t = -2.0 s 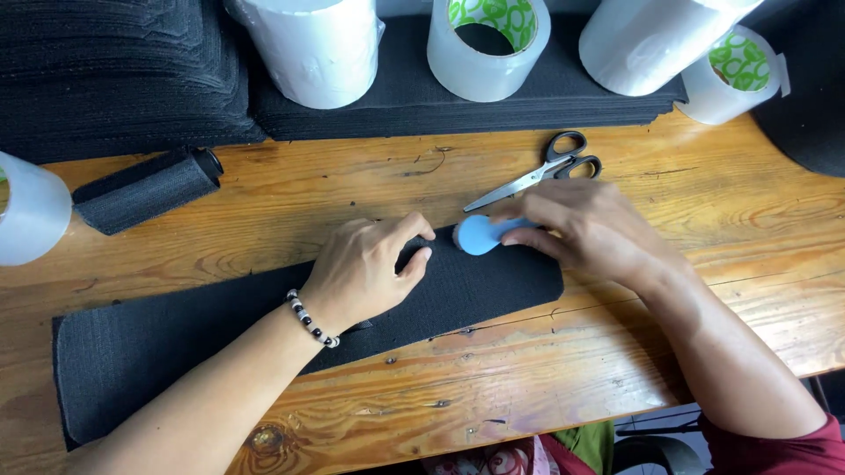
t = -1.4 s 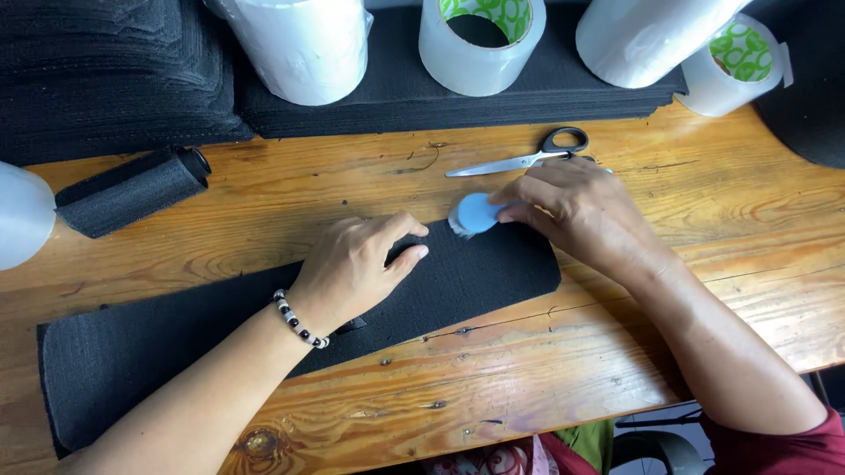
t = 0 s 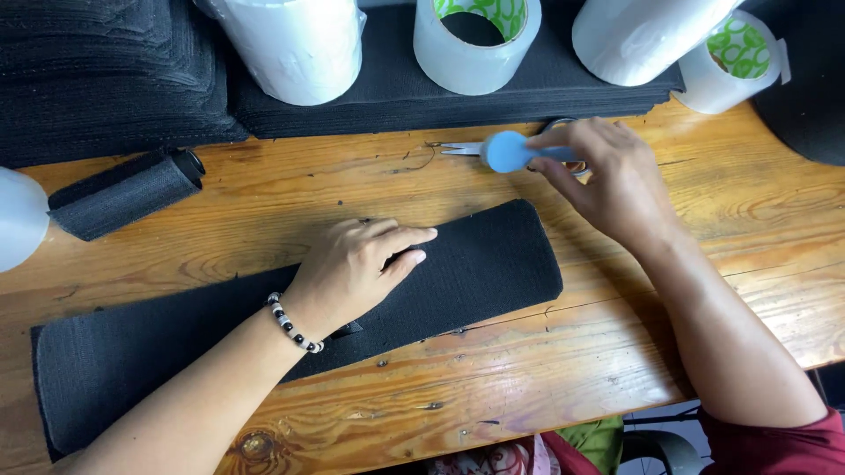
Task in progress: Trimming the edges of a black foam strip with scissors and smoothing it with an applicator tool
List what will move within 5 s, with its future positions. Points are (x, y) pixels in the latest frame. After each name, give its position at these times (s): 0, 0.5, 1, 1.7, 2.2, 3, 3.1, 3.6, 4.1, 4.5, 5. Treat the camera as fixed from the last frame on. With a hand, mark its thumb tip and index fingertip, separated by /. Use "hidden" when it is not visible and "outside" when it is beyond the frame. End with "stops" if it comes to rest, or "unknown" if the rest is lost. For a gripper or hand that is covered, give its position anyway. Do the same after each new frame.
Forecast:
black foam strip with cut-out logo: (321, 314) (322, 312) (323, 313) (323, 313) (323, 314) (321, 259) (346, 245) (467, 186) (474, 187) (483, 185) (483, 185)
light blue applicator brush: (539, 153) (522, 172) (566, 144) (602, 159) stops
left hand: (425, 250)/(430, 235) (423, 246)/(430, 228) (424, 247)/(430, 231) (425, 253)/(432, 233) (421, 253)/(434, 233) (366, 258)/(340, 240) (336, 255)/(304, 242) (263, 233)/(260, 214) (255, 221)/(207, 245) (256, 211)/(242, 207) (254, 209)/(233, 222)
right hand: (534, 159)/(535, 146) (513, 180)/(519, 183) (558, 153)/(566, 131) (561, 193)/(530, 174) (508, 232)/(504, 201) (547, 199)/(545, 183) (573, 187)/(568, 168) (663, 168)/(672, 164) (680, 154)/(680, 148) stops

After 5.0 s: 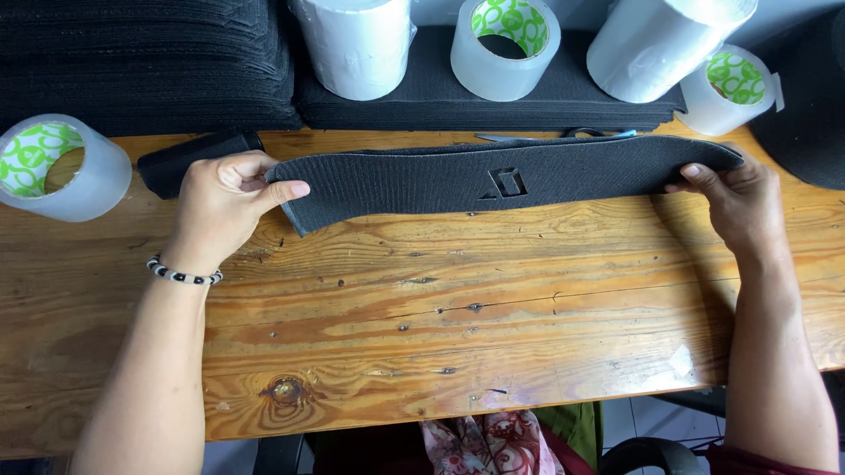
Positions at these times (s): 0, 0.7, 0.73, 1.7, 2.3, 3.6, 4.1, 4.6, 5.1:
black foam strip with cut-out logo: (502, 181) (473, 174) (473, 174) (465, 174) (468, 173) (446, 199) (470, 168) stops
left hand: (305, 184)/(286, 194) (276, 160)/(278, 145) (275, 160)/(277, 144) (271, 165)/(271, 159) (269, 162)/(272, 144) (232, 191)/(204, 211) (262, 178)/(254, 180) (260, 167)/(252, 183) (265, 171)/(257, 186)
right hand: (685, 165)/(684, 158) (673, 180)/(668, 183) (672, 180)/(669, 184) (662, 176)/(670, 191) (667, 175)/(682, 193) (673, 197)/(703, 226) (672, 149)/(678, 162) (671, 153)/(669, 158) (671, 156)/(669, 160)

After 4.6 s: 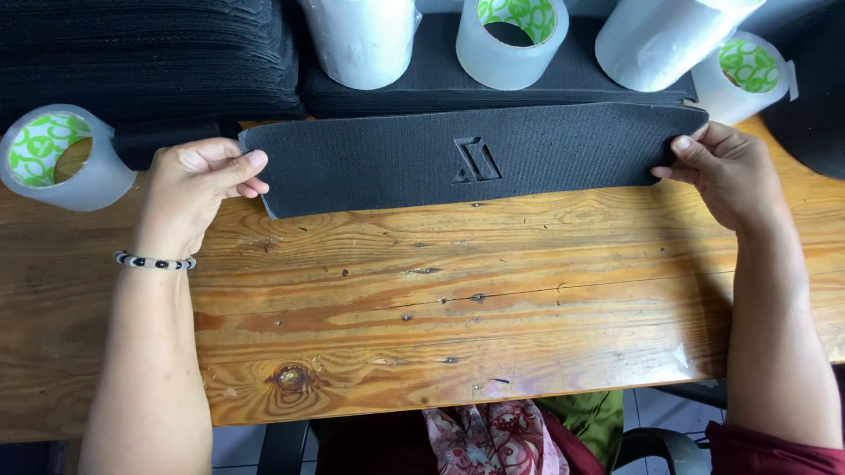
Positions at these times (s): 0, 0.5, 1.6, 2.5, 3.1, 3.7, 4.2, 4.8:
black foam strip with cut-out logo: (475, 157) (478, 158) (471, 160) (440, 167) (419, 185) (377, 235) (265, 331) (264, 303)
left hand: (263, 158)/(255, 173) (267, 161)/(260, 177) (260, 154)/(245, 179) (231, 151)/(203, 180) (215, 180)/(198, 209) (282, 195)/(251, 132) (472, 214)/(456, 217) (445, 194)/(428, 214)
right hand: (678, 142)/(677, 148) (678, 146)/(677, 150) (671, 146)/(673, 157) (643, 160)/(655, 174) (620, 169)/(634, 184) (577, 196)/(592, 207) (479, 245)/(484, 247) (457, 274)/(468, 284)

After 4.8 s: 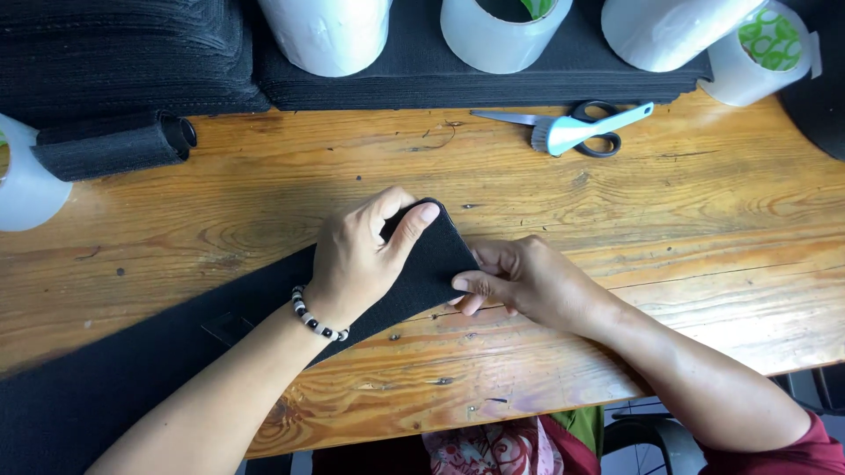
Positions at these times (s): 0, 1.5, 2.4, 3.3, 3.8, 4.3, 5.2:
left hand: (432, 204)/(413, 224) (434, 213)/(418, 222) (432, 220)/(410, 241) (430, 220)/(408, 239) (417, 206)/(410, 231) (422, 209)/(416, 241) (443, 227)/(421, 245)
right hand: (448, 288)/(461, 298) (460, 272)/(475, 285) (466, 243)/(474, 264) (461, 260)/(467, 265) (460, 298)/(471, 298) (469, 299)/(480, 298) (461, 248)/(481, 269)

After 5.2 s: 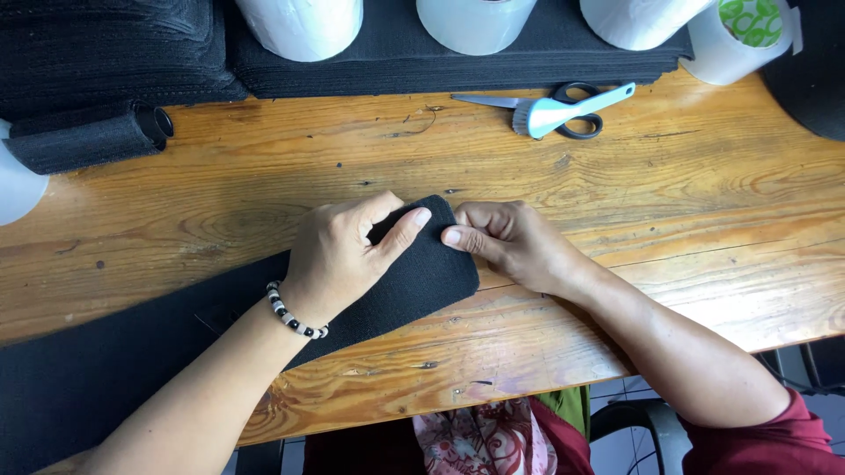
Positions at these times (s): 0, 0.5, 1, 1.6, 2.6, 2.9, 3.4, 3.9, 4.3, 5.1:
black foam strip with cut-out logo: (220, 327) (217, 323) (213, 315) (213, 316) (217, 316) (217, 315) (218, 316) (219, 317) (229, 320) (454, 195)
left hand: (421, 210)/(401, 229) (423, 208)/(403, 218) (410, 196)/(390, 208) (414, 200)/(397, 204) (421, 207)/(396, 203) (416, 205)/(397, 206) (421, 206)/(397, 212) (423, 208)/(396, 219) (437, 215)/(414, 215) (323, 251)/(319, 201)
right hand: (443, 233)/(463, 253) (445, 235)/(472, 263) (449, 255)/(467, 268) (454, 262)/(464, 272) (455, 264)/(469, 269) (453, 261)/(469, 272) (455, 264)/(479, 274) (462, 253)/(476, 257) (450, 235)/(471, 254) (705, 112)/(708, 133)

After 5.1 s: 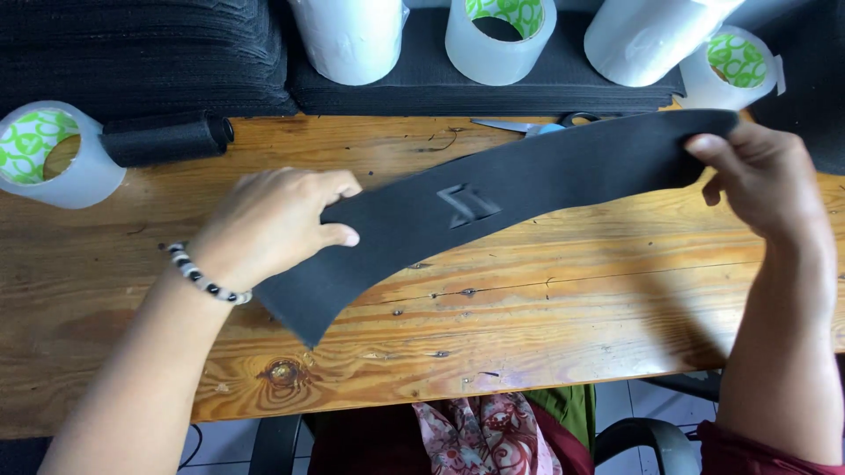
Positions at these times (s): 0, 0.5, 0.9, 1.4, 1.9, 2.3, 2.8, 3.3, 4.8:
black foam strip with cut-out logo: (469, 203) (529, 166) (523, 180) (524, 179) (523, 176) (522, 174) (520, 176) (515, 176) (508, 174)
left hand: (354, 242)/(353, 200) (338, 176)/(339, 163) (327, 197)/(320, 183) (321, 185)/(324, 181) (316, 174)/(320, 175) (315, 170)/(300, 180) (305, 160)/(306, 167) (300, 152)/(299, 166) (297, 159)/(282, 185)
right hand: (694, 141)/(697, 160) (746, 148)/(737, 169) (726, 163)/(717, 160) (727, 166)/(717, 158) (726, 166)/(716, 150) (726, 164)/(714, 157) (723, 169)/(712, 175) (718, 170)/(708, 177) (718, 168)/(714, 182)

